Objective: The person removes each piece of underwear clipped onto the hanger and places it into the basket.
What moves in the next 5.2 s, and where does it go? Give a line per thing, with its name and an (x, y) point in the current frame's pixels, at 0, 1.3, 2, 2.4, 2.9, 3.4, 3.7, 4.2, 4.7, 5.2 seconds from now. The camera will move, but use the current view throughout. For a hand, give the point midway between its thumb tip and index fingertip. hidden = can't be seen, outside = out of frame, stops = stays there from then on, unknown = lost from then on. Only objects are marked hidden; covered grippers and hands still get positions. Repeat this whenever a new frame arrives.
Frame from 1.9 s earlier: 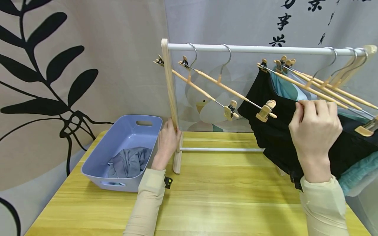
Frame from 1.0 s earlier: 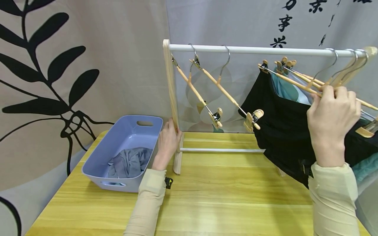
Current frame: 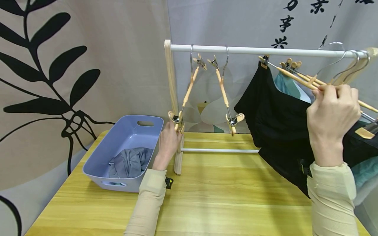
wooden clip hanger: (311, 85) (298, 90) (288, 98) (282, 104) (279, 110) (272, 114) (269, 117) (265, 120) (259, 124) (252, 128)
black underwear: (292, 133) (285, 135) (281, 143) (277, 146) (273, 152) (269, 155) (266, 157) (263, 159) (258, 162) (251, 164)
right hand: (318, 85) (306, 91) (295, 100) (290, 105) (286, 110) (281, 114) (278, 117) (274, 121) (267, 125) (261, 128)

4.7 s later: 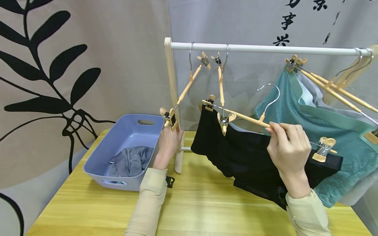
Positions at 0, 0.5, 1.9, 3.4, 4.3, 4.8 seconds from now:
wooden clip hanger: (260, 123) (254, 127) (242, 138) (239, 141) (233, 143) (227, 145)
black underwear: (259, 161) (252, 164) (244, 169) (245, 180) (262, 194) (259, 194)
left hand: (175, 129) (174, 122) (192, 123) (189, 129) (185, 125) (206, 140)
right hand: (268, 124) (262, 128) (249, 139) (246, 141) (238, 143) (232, 146)

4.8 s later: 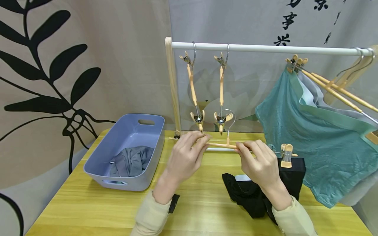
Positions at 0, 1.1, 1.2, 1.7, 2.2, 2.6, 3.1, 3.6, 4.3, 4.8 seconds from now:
wooden clip hanger: (228, 146) (223, 149) (221, 149) (216, 148) stops
black underwear: (260, 195) (259, 199) (259, 199) (261, 192) (261, 192) (261, 192) (261, 191) (261, 191) (260, 192) (249, 208)
left hand: (206, 141) (208, 148) (206, 148) (201, 147) stops
right hand: (233, 146) (234, 146) (241, 144) (259, 143) stops

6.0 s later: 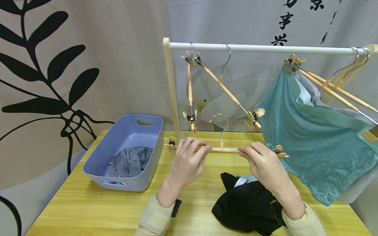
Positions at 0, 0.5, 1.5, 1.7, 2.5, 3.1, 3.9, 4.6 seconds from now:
wooden clip hanger: (221, 149) (228, 144) (239, 139) (240, 138) (245, 136) (247, 136) (248, 136) (251, 135)
black underwear: (248, 206) (248, 206) (253, 206) (244, 204) (198, 172) (136, 146) (130, 160) (127, 159)
left hand: (207, 149) (224, 161) (244, 199) (237, 193) (186, 164) (122, 137) (119, 147) (138, 139)
right hand: (236, 153) (243, 148) (253, 143) (255, 143) (260, 141) (261, 141) (262, 142) (263, 139)

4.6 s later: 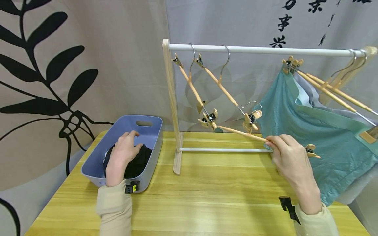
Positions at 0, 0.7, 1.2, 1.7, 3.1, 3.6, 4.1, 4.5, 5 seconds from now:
wooden clip hanger: (250, 136) (250, 135) (250, 135) (250, 135) (256, 127) (258, 114) (262, 101) (264, 98) (266, 91)
left hand: (137, 140) (161, 129) (172, 120) stops
right hand: (262, 140) (264, 140) (264, 140) (264, 141) (270, 132) (272, 120) (278, 108) (280, 105) (280, 99)

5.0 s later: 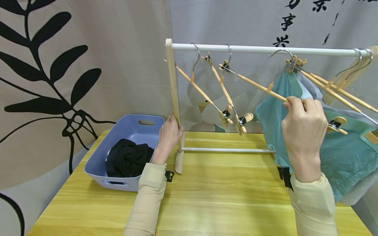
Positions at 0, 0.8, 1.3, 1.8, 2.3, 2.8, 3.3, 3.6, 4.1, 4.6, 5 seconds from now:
wooden clip hanger: (269, 91) (265, 82) (260, 85) (257, 87) (255, 87) (253, 87) (247, 87) (250, 86) stops
right hand: (284, 99) (278, 89) (273, 91) (270, 94) (268, 94) (268, 94) (257, 95) (250, 103) (248, 113) (256, 115) (267, 114)

